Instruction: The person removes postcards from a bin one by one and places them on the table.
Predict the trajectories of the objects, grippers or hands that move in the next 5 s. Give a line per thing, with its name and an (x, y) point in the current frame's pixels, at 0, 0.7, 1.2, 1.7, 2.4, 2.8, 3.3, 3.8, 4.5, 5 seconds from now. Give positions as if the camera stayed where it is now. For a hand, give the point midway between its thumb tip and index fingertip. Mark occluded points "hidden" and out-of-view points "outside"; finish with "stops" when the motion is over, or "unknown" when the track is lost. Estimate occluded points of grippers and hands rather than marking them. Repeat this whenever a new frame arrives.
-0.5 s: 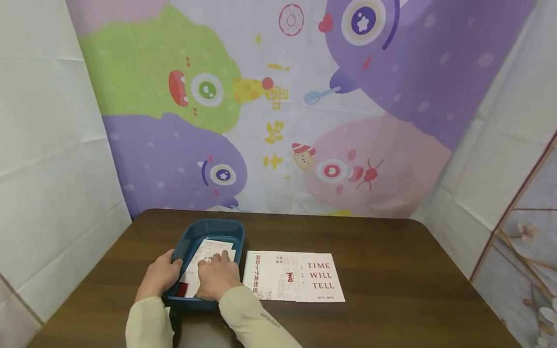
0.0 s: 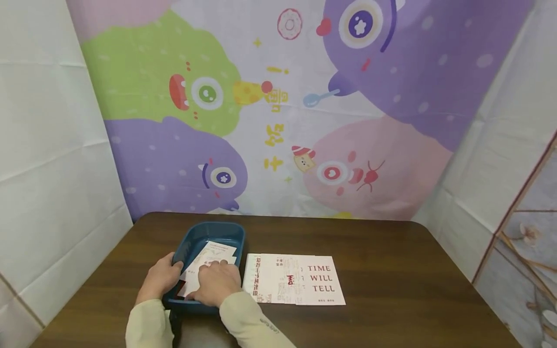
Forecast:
white postcard with four lines of red text: (200, 268) (206, 259) (203, 273) (204, 267) (195, 275) (211, 283) (259, 257) (323, 247) (338, 266) (336, 276)
right hand: (197, 281) (204, 267) (206, 266) (211, 260) (211, 256) (227, 261) (275, 240) (333, 242) (348, 261) (346, 268)

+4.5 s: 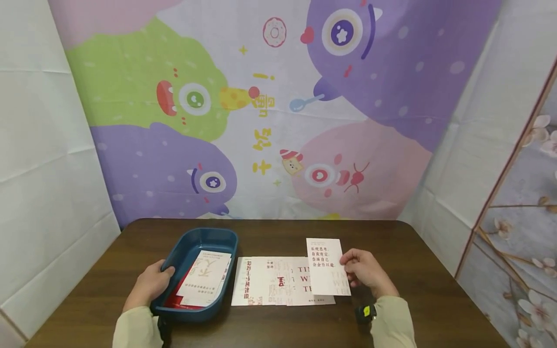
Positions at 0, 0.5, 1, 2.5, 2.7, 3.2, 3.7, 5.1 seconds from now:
white postcard with four lines of red text: (327, 266) (325, 277) (323, 276) (322, 277) (322, 277) (321, 277) stops

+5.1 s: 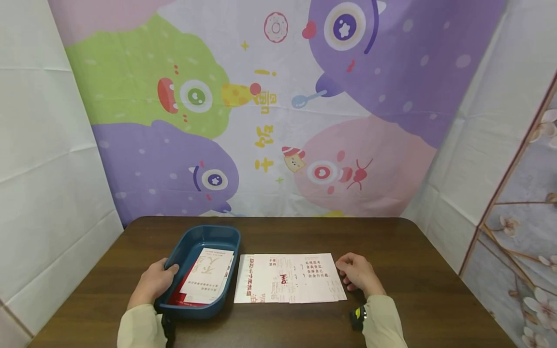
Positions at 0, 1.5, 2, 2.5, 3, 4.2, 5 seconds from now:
white postcard with large gold characters: (208, 272) (208, 272) (208, 265) (211, 263) (205, 267) (204, 267) (202, 262)
right hand: (333, 260) (289, 242) (196, 280) (197, 284) (194, 288) (193, 282) (195, 268)

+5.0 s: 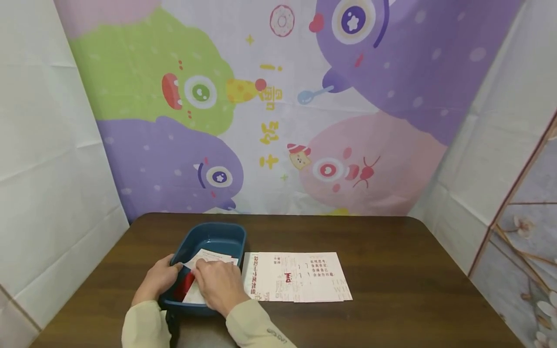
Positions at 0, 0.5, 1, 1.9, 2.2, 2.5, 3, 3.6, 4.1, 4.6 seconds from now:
white postcard with large gold characters: (206, 259) (199, 258) (202, 254) (200, 257) (231, 253) (297, 247) (339, 257) (337, 274) stops
right hand: (199, 266) (200, 264) (211, 257) (217, 250) (247, 243) (306, 234) (347, 243) (343, 257) stops

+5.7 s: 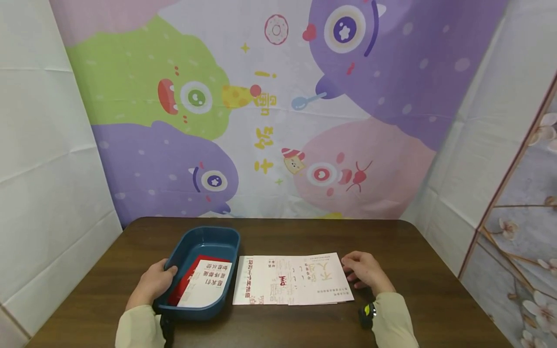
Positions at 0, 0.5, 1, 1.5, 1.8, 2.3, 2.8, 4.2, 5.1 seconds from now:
white postcard with three lines of bold red text: (205, 282) (205, 282) (205, 282) (205, 282) (205, 282) (205, 272) (207, 269) (194, 263) (299, 248)
right hand: (337, 257) (337, 257) (336, 256) (311, 241) (209, 266) (189, 287) (187, 289) (210, 254) (309, 236)

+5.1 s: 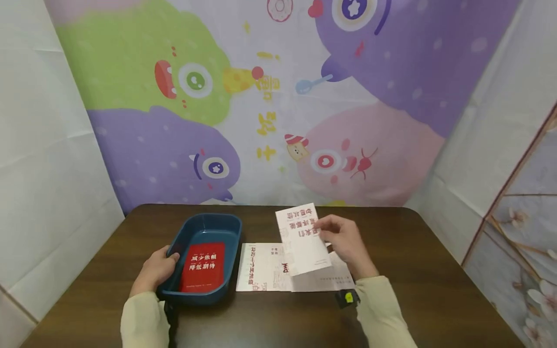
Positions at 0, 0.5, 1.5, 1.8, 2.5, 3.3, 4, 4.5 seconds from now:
white postcard with three lines of bold red text: (303, 239) (356, 235) (342, 262) (342, 264) stops
right hand: (313, 226) (365, 225) (350, 250) (349, 252) (348, 248) (348, 245) (323, 237) (222, 271)

